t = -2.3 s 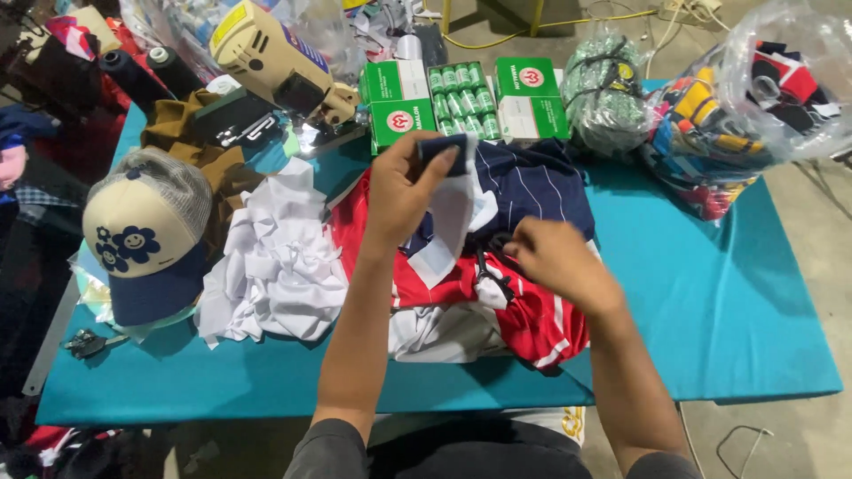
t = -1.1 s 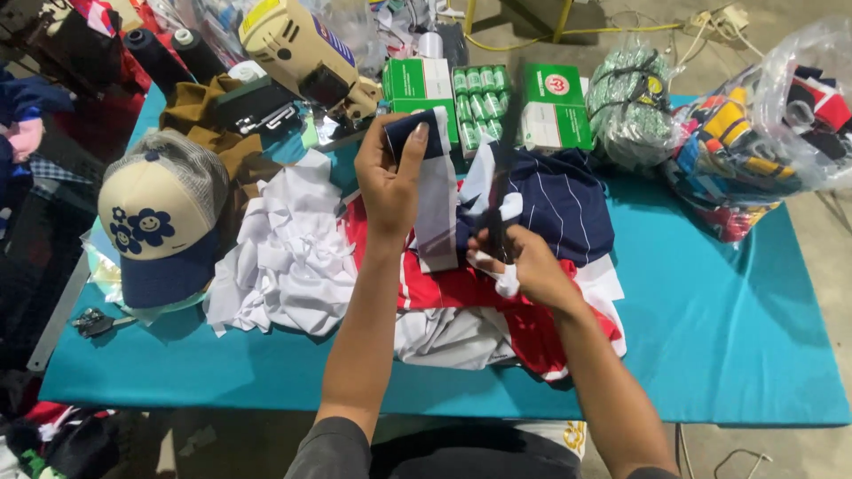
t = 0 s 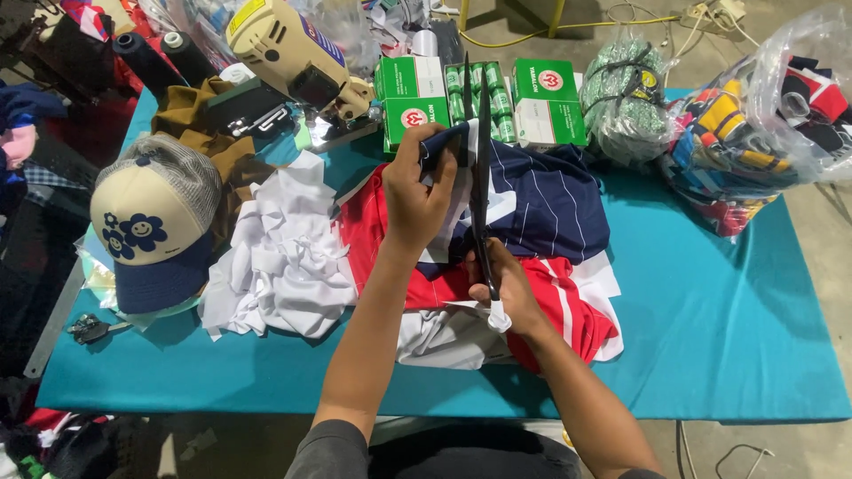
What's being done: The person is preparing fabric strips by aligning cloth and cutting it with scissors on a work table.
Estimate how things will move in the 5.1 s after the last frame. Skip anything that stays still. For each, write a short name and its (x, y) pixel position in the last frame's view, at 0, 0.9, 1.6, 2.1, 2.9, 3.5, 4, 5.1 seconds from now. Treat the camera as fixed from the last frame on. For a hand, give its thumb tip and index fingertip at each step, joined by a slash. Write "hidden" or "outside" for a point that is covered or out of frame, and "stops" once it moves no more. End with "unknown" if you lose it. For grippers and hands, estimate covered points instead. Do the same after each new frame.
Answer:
large black scissors: (479, 193) (485, 190) (497, 190) (507, 189) (514, 190) (514, 193) (518, 193) (490, 236)
navy and white fabric strip: (450, 146) (460, 151) (474, 156) (486, 160) (491, 163) (490, 164) (494, 166) (442, 155)
left hand: (445, 148)/(444, 136) (458, 153)/(459, 145) (473, 157)/(472, 149) (486, 163)/(488, 156) (495, 170)/(496, 165) (495, 170)/(497, 161) (501, 172)/(500, 168) (448, 148)/(447, 142)
right hand: (460, 290)/(463, 259) (466, 293)/(467, 266) (467, 279)/(474, 263) (474, 272)/(479, 259) (478, 271)/(487, 256) (477, 277)/(484, 260) (478, 269)/(488, 262) (500, 272)/(510, 249)

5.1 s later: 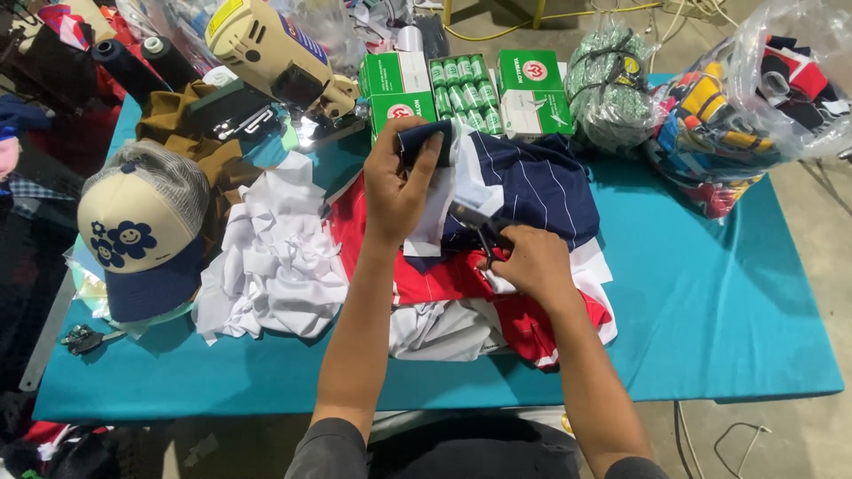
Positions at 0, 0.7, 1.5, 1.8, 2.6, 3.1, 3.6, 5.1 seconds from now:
navy and white fabric strip: (426, 146) (471, 163) (487, 184) (503, 171) (478, 154) (496, 177) (511, 166) (507, 160)
left hand: (432, 139)/(431, 133) (478, 168)/(481, 152) (471, 183)/(489, 182) (485, 171)/(493, 135) (473, 153)/(466, 140) (482, 179)/(490, 159) (492, 170)/(496, 134) (505, 178)/(510, 155)
right hand: (492, 263)/(501, 239) (490, 186)/(492, 151) (513, 172)/(507, 165) (517, 170)/(532, 143) (488, 175)/(487, 149) (521, 166)/(511, 152) (519, 162)/(531, 141) (528, 154)/(536, 129)

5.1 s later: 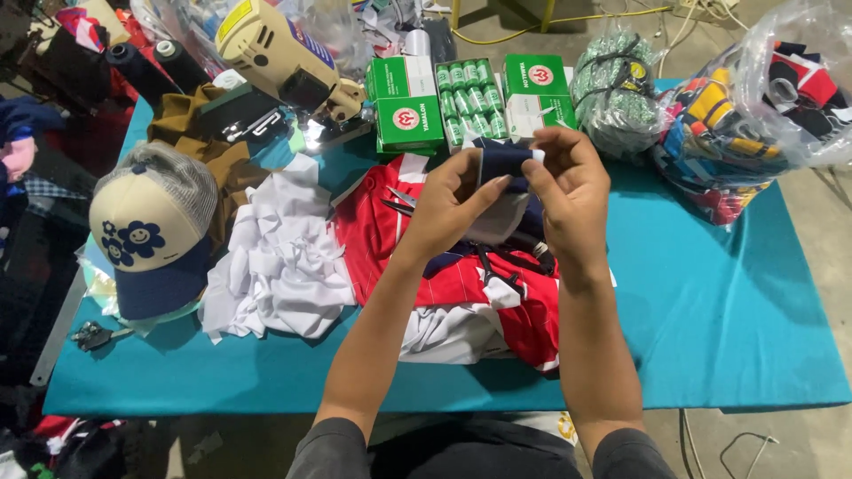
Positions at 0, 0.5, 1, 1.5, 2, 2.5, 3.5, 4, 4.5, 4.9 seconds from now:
left hand: (505, 183)/(510, 160) (483, 163)/(491, 153) (488, 168)/(489, 159) (484, 175)/(494, 155) (488, 172)/(494, 135) (490, 168)/(501, 155) (487, 181)/(491, 159) (478, 164)/(491, 143) (486, 170)/(489, 163) (482, 170)/(487, 158)
right hand: (529, 159)/(537, 134) (498, 182)/(496, 162) (497, 187)/(492, 168) (513, 179)/(512, 159) (512, 177)/(517, 146) (506, 183)/(526, 108) (510, 175)/(507, 158) (504, 181)/(510, 148) (497, 179)/(494, 171) (509, 172)/(505, 158)

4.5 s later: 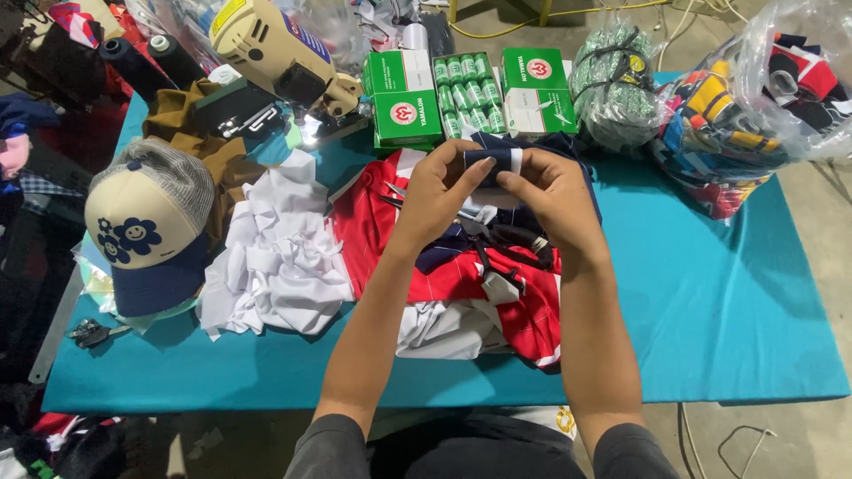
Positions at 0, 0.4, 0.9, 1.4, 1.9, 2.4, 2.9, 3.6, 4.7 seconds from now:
navy and white fabric strip: (493, 162) (498, 157) (499, 175) (489, 164) (495, 153) (491, 165) (495, 168) (571, 172) (673, 222)
left hand: (485, 166)/(488, 158) (481, 166)/(486, 154) (467, 158)/(492, 148) (492, 166)/(488, 153) (482, 157)/(483, 154) (488, 170)/(487, 164) (494, 191)/(492, 169) (499, 191)/(504, 185) (489, 195)/(493, 185)
right hand: (496, 174)/(493, 166) (508, 168)/(504, 154) (530, 162)/(509, 148) (500, 175)/(495, 163) (494, 174)/(499, 166) (504, 184)/(497, 171) (507, 183)/(495, 168) (581, 191)/(580, 176) (701, 198)/(698, 192)

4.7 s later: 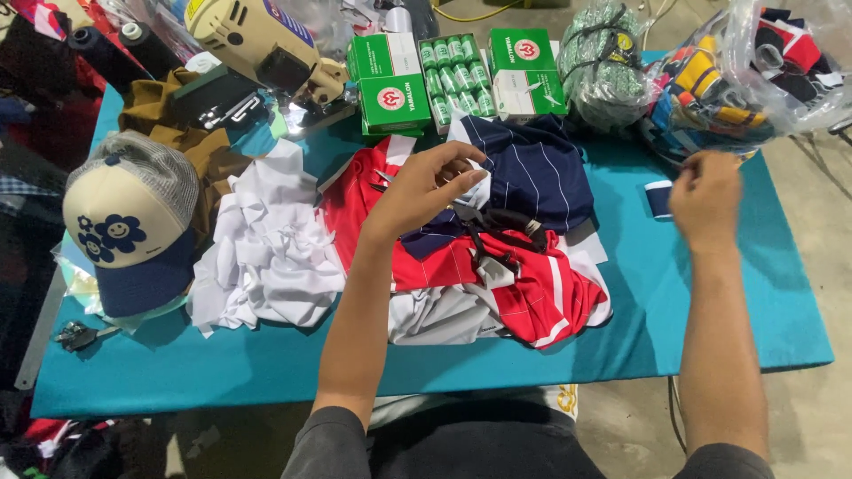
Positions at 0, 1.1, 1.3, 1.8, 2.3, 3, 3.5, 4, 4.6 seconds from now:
navy pinstriped garment: (530, 170) (517, 150) (528, 139) (530, 137) (524, 180) (530, 159) (544, 149) (659, 127) (505, 239)
left hand: (481, 175)/(484, 165) (475, 141)/(476, 136) (483, 178)/(464, 124) (438, 129)/(434, 87) (490, 189)/(502, 125) (471, 200)/(482, 181) (482, 205)/(488, 175) (520, 205)/(545, 178) (500, 228)/(504, 194)
right hand: (688, 174)/(685, 168) (522, 159)/(513, 149) (544, 129)/(525, 117) (607, 118)/(593, 93) (519, 207)/(485, 177) (548, 126)/(567, 97) (585, 132)/(593, 104) (792, 151)/(800, 115) (529, 197)/(500, 173)

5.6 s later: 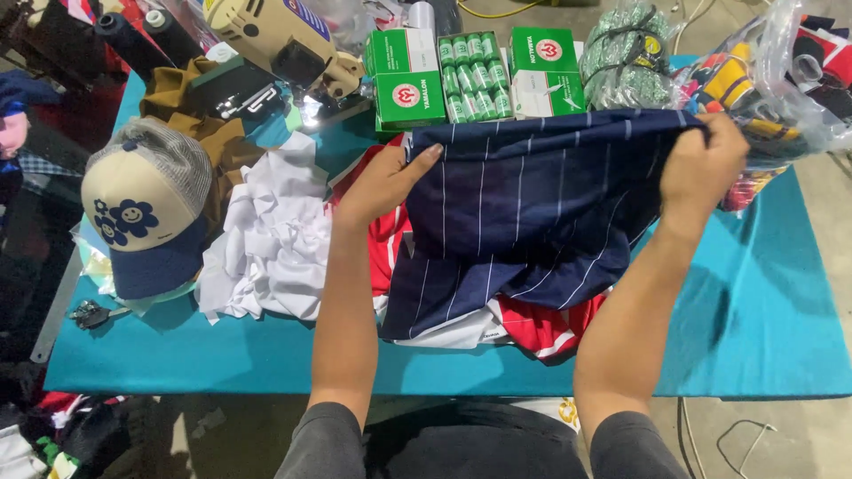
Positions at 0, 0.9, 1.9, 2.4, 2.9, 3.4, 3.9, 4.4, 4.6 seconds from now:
navy pinstriped garment: (526, 200) (499, 202) (508, 184) (501, 183) (506, 194) (506, 188) (521, 58) (511, 126) (512, 127)
left hand: (440, 150)/(397, 174) (467, 216)/(440, 228) (385, 206)/(398, 208) (420, 236)/(408, 216) (386, 224)/(378, 215) (383, 226)/(383, 224) (341, 82)/(338, 81) (429, 130)/(421, 130) (432, 115)/(420, 113)
right hand: (695, 132)/(688, 121) (568, 212)/(612, 225) (643, 198)/(638, 171) (549, 237)/(556, 222) (665, 185)/(670, 193) (641, 238)/(634, 250) outside (588, 182)/(598, 114) (528, 186)/(542, 174)

